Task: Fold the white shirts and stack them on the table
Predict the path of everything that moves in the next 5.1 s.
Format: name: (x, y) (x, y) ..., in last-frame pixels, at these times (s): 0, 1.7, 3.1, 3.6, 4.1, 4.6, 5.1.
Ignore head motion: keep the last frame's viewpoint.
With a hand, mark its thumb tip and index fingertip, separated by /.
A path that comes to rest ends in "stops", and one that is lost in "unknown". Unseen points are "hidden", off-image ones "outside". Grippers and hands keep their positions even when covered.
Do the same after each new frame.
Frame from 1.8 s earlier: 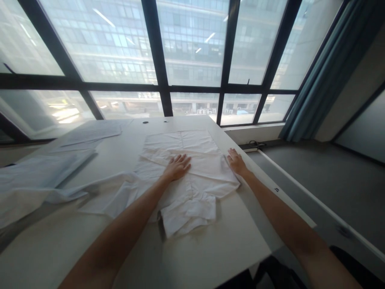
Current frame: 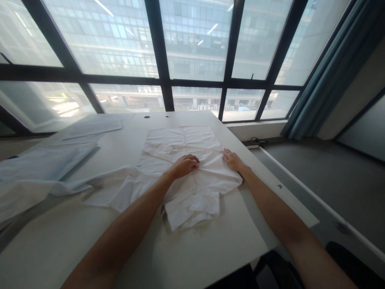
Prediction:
left hand: (194, 167)/(198, 170) (160, 141)/(155, 135) (207, 160)/(209, 153) (183, 151)/(184, 145) (173, 147)/(171, 142) (173, 147)/(171, 142) unknown
right hand: (224, 157)/(221, 152) (220, 161)/(219, 155) (211, 160)/(213, 153) (212, 161)/(214, 154) (212, 161)/(213, 154) (223, 155)/(223, 151) (217, 166)/(214, 158)

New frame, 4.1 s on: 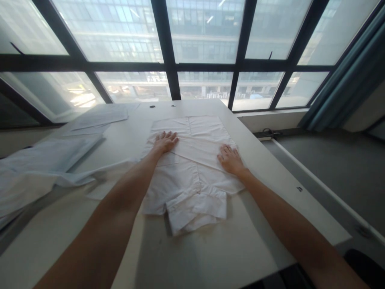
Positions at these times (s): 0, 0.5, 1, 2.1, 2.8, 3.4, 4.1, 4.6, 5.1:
right hand: (219, 155)/(220, 147) (232, 149)/(232, 144) (225, 161)/(222, 152) (213, 156)/(216, 147) (219, 156)/(221, 148) (219, 155)/(220, 147) (235, 147)/(236, 140) (216, 158)/(218, 150) (216, 159)/(217, 150)

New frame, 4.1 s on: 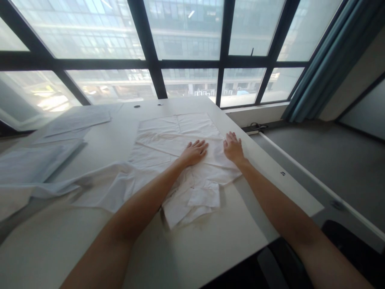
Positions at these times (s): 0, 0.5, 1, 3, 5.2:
white long-sleeved shirt: (183, 156) (184, 156) (185, 156) (187, 168) (180, 177)
left hand: (206, 151)/(209, 145) (194, 146)/(195, 139) (193, 146)/(192, 138) outside (102, 222)/(113, 197)
right hand: (224, 141)/(225, 135) (207, 154)/(208, 146) (207, 154)/(208, 146) (213, 162)/(212, 154) unknown

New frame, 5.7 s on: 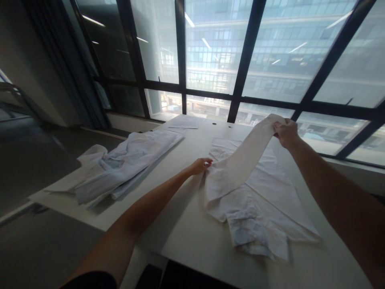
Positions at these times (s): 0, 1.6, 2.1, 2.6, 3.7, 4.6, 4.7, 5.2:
white long-sleeved shirt: (253, 186) (248, 182) (248, 181) (246, 182) (243, 180) stops
left hand: (210, 165)/(212, 162) (209, 164)/(211, 162) (208, 165)/(210, 164) (223, 198)/(226, 190) (218, 188)/(213, 191) (225, 176)/(227, 169) (218, 167)/(220, 162) (208, 165)/(210, 161)
right hand: (274, 122)/(276, 118) (268, 155)/(276, 148) unknown

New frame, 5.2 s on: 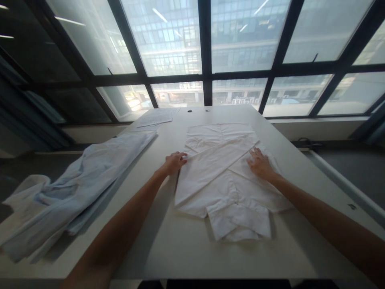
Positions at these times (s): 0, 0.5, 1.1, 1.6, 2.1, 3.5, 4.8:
white long-sleeved shirt: (225, 165) (226, 166) (222, 150) (225, 151) stops
left hand: (187, 160)/(189, 155) (198, 173)/(198, 163) (201, 159)/(203, 152) (197, 166)/(200, 159) (208, 191)/(220, 179) (211, 175)/(215, 167) (220, 188)/(217, 170)
right hand: (249, 159)/(249, 151) (255, 171)/(256, 162) (249, 156)/(249, 149) (253, 157)/(251, 150) (258, 183)/(242, 173) (250, 168)/(247, 166) (237, 178)/(237, 169)

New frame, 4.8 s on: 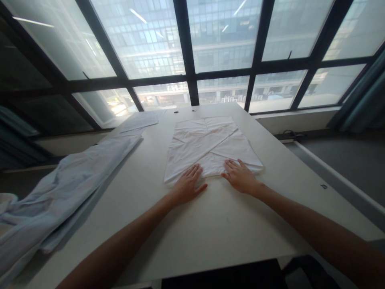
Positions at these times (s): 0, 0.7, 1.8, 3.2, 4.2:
white long-sleeved shirt: (210, 147) (211, 148) (218, 151) (206, 152) (207, 152)
left hand: (207, 185)/(203, 168) (211, 192)/(212, 173) (189, 169)/(192, 167) (201, 179)/(207, 174) (175, 182)/(176, 176)
right hand: (222, 173)/(222, 165) (215, 184)/(213, 168) (234, 165)/(241, 167) (221, 178)/(216, 170) (236, 159)/(234, 160)

